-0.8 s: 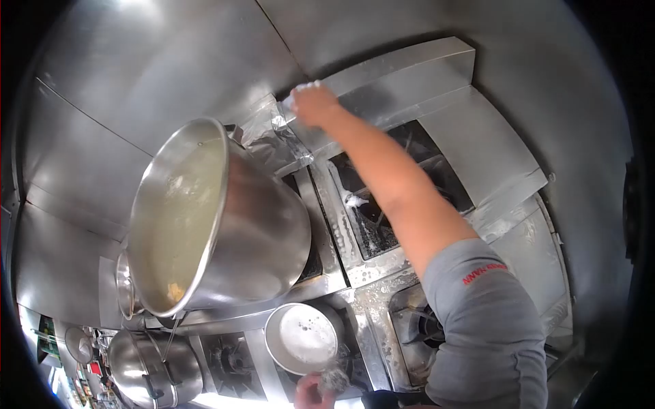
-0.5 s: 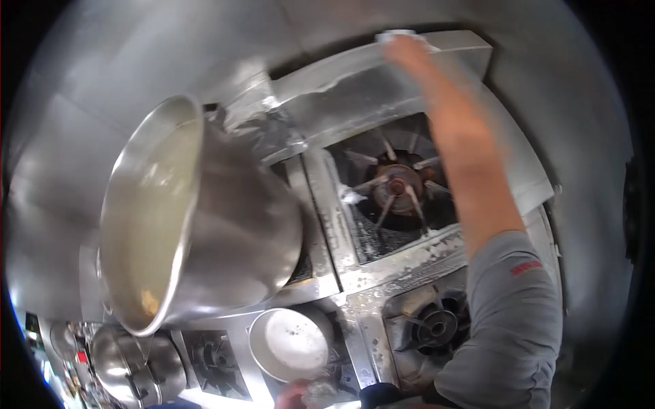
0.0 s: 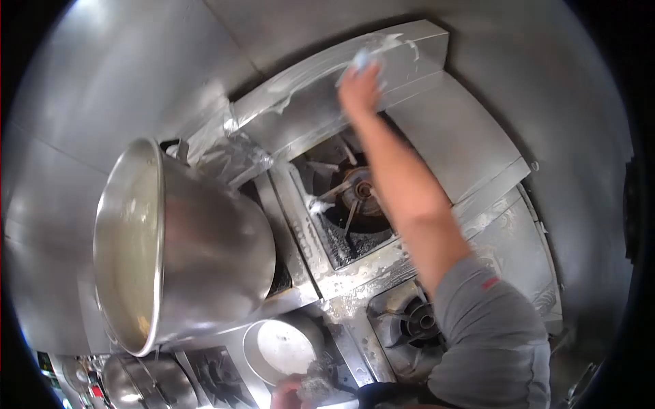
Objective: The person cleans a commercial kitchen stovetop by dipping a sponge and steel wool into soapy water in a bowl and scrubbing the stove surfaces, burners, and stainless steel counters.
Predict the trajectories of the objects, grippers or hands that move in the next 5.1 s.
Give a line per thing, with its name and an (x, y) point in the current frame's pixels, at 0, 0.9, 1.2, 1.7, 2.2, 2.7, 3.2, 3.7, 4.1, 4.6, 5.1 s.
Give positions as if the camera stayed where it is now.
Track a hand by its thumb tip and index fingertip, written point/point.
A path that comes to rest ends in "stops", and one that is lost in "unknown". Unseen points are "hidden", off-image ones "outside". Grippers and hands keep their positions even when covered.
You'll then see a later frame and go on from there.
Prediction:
soapy pale blue sponge: (362, 61) (336, 92) (313, 127) (293, 144) (400, 93) (475, 103) (480, 188) (487, 143) (418, 107) (453, 104) (490, 214)
gray steel wool scrubber: (315, 385) (293, 395) (305, 387) (311, 391) (325, 386) (351, 370) (464, 205) (470, 160) (474, 177) (480, 200) (484, 223)
left hand: (315, 394)/(298, 383) (294, 405)/(278, 395) (303, 398)/(288, 387) (310, 404)/(294, 393) (323, 394)/(310, 384) (345, 380)/(336, 369) (461, 221)/(457, 210) (469, 357)/(473, 338) (428, 405)/(426, 390) (404, 394)/(406, 382) outside/(388, 408)
right hand: (352, 67)/(377, 61) (328, 108)/(329, 101) (316, 132)/(316, 130) (292, 152)/(291, 148) (362, 101)/(364, 99) (469, 110)/(470, 102) (474, 205)/(479, 185) (472, 158)/(476, 145) (429, 111)/(431, 97) (442, 119)/(440, 101) (485, 236)/(490, 213)

